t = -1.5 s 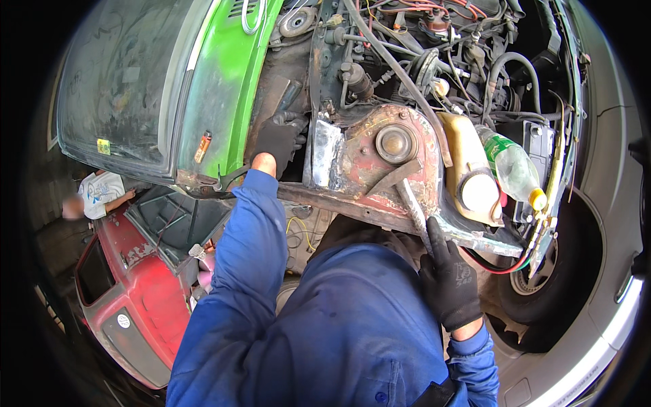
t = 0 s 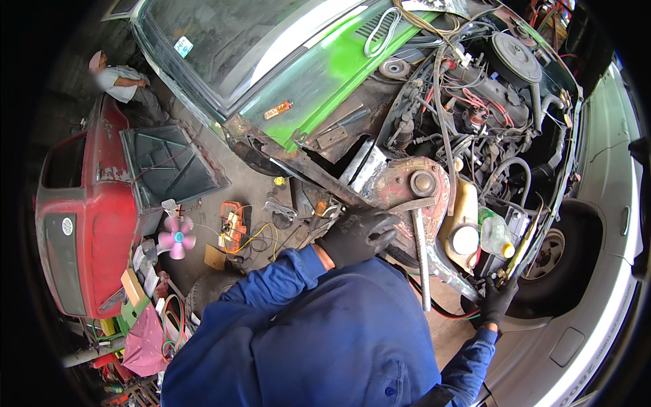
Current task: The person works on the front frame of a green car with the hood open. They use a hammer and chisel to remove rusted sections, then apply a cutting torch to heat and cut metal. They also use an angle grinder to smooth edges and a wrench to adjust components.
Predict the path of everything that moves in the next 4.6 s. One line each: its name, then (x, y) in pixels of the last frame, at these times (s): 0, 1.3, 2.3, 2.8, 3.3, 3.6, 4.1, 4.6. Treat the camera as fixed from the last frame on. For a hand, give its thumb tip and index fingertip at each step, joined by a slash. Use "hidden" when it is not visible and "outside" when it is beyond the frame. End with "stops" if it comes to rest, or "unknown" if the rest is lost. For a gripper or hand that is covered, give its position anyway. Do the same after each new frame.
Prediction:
brass gas welding torch: (523, 247) (514, 347) (337, 337) (338, 342) (355, 326) (362, 322) (359, 326) (368, 319)
orange disposable lighter: (278, 110) (265, 90) (306, 254) hidden hidden hidden hidden hidden
left hand: (390, 235)/(395, 221) (273, 93)/(267, 81) (308, 237)/(325, 242) (316, 263)/(327, 271) (358, 327)/(356, 328) (363, 329)/(362, 330) (362, 327)/(359, 328) (336, 359)/(345, 344)
right hand: (489, 281)/(518, 265) (443, 391)/(465, 383) (310, 395)/(327, 382) (315, 397)/(327, 380) (339, 374)/(360, 360) (352, 372)/(356, 366) (346, 373)/(355, 364) (353, 372)/(358, 364)

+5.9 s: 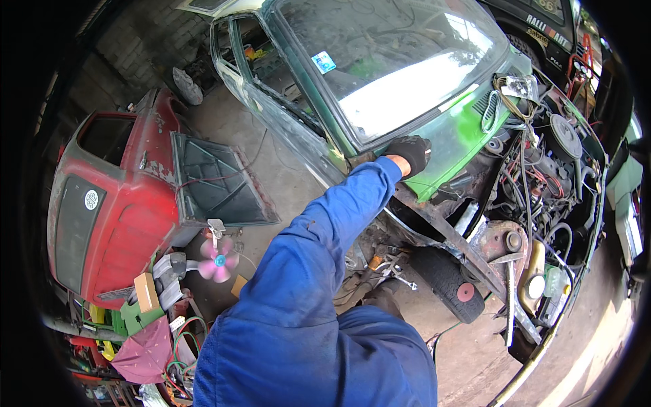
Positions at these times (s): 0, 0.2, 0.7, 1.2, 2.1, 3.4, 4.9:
brass gas welding torch: (537, 356) (543, 361) (540, 385) (530, 396) (532, 373) (522, 314) (493, 272)
coil of silver welding wire: hidden hidden (493, 112) (482, 123) (507, 165) (378, 269) (407, 246)
left hand: (427, 155)/(425, 150) (418, 146)/(419, 130) (495, 161)/(498, 151) (491, 110)/(481, 95) (496, 114)/(507, 128) (352, 285)/(358, 279) (404, 246)/(408, 246)
right hand: outside/(495, 406) outside/(501, 406) outside outside outside (496, 380)/(497, 374) (472, 334)/(490, 322)

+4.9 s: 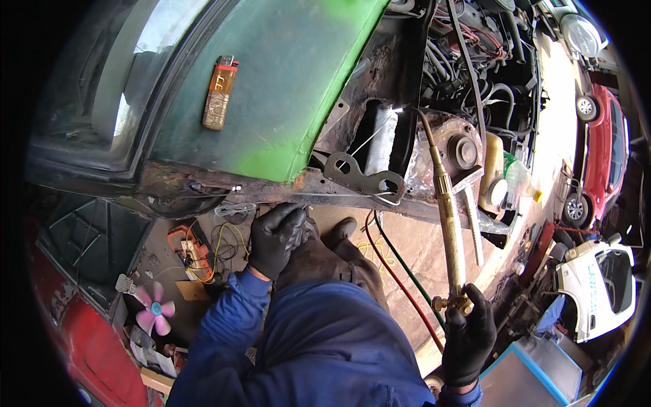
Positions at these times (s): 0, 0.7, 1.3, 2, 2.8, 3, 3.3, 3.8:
brass gas welding torch: (448, 209) (445, 205) (472, 201) (523, 140) (503, 139) stops
coil of silver welding wire: (305, 211) (302, 214) (301, 214) (328, 215) stops
left hand: (300, 215)/(306, 209) (297, 206)/(301, 214) (296, 212)/(303, 209) (319, 225)/(325, 210) (328, 231)/(331, 215) stops
right hand: (449, 313)/(465, 290) (447, 303)/(467, 281) (489, 314)/(511, 286) (594, 263)/(600, 224) (586, 242)/(588, 195) stops

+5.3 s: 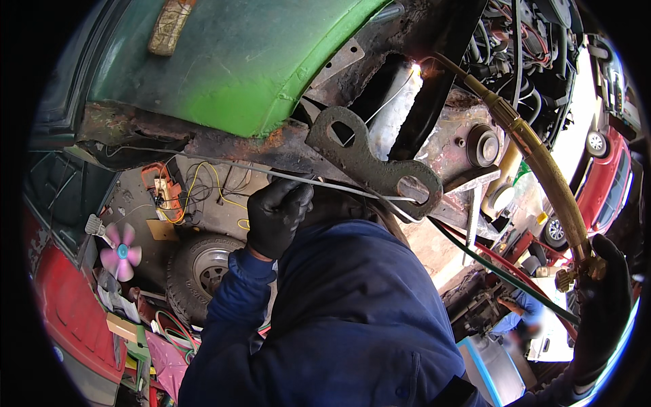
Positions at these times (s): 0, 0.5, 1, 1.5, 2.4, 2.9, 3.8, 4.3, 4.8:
brass gas welding torch: (535, 151) (534, 150) (534, 152) (536, 153) (535, 152) (532, 150) (545, 283) (495, 345) (492, 356)
coil of silver welding wire: (309, 180) (309, 181) (310, 182) (309, 183) (295, 186) (298, 189) (257, 188) (237, 229) (256, 254)
left hand: (303, 189)/(311, 183) (301, 190)/(310, 181) (306, 190)/(314, 182) (305, 187)/(313, 182) (287, 196)/(292, 180) (291, 198)/(296, 181) (254, 202)/(259, 183) (245, 233)/(243, 213) (265, 259)/(259, 243)
right hand: (586, 292)/(599, 244) (587, 291)/(601, 241) (585, 290)/(600, 243) (589, 286)/(599, 245) (576, 288)/(591, 253) (587, 288)/(599, 234) (505, 365)/(516, 317) (435, 337)/(429, 324) (428, 344)/(441, 330)

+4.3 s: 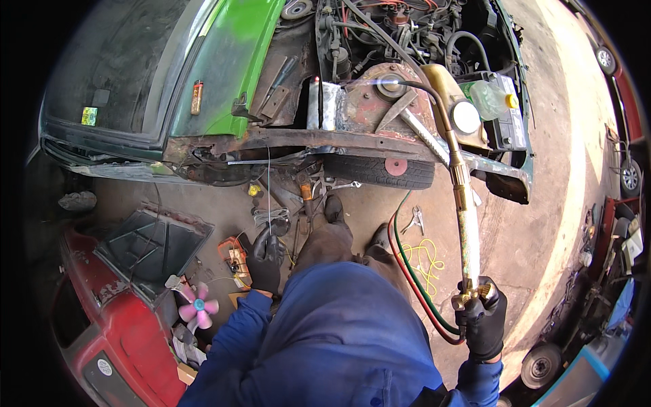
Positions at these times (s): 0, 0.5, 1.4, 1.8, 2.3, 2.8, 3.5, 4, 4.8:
brass gas welding torch: (464, 203) (510, 238) (537, 132) (522, 121) stops
coil of silver welding wire: (269, 236) (294, 267) (305, 181) (311, 146) (307, 106) (307, 108) (309, 111) (332, 128) (474, 139)
left hand: (274, 237)/(272, 225) (303, 272)/(297, 259) (319, 188)/(308, 154) (317, 147)/(303, 120) (312, 109)/(296, 113) (300, 101)/(284, 99) (294, 99)/(285, 103) (350, 127)/(328, 102) (400, 120)/(391, 70)
right hand: (466, 296)/(463, 287) (483, 324)/(496, 302) (540, 169)/(538, 165) (528, 152)/(528, 150) (531, 152)/(543, 144) (547, 121)/(554, 105) (532, 132)/(536, 104) (478, 150)/(478, 114) (469, 171)/(479, 114)

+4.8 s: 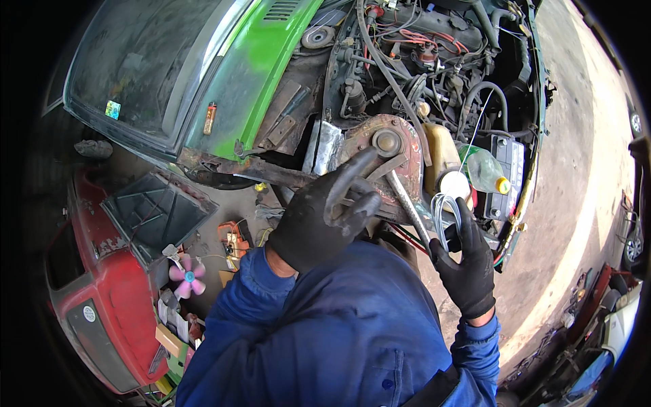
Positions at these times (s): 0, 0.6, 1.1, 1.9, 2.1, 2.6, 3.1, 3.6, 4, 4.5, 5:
coil of silver welding wire: (446, 219) (431, 196) (432, 198) (437, 209) stops
left hand: (366, 201)/(371, 150) (303, 167)/(299, 143) (307, 151)/(303, 131) (303, 159)/(302, 137) (300, 163)/(301, 142) (298, 167)/(300, 149) (298, 169)/(300, 153) (297, 170)/(300, 155) (297, 169)/(302, 152) stops
right hand: (433, 245)/(459, 196) (432, 218)/(446, 187) (436, 226)/(450, 196) (470, 263)/(474, 269) (469, 266)/(475, 271) (471, 266)/(478, 276) (473, 273)/(481, 279) stops

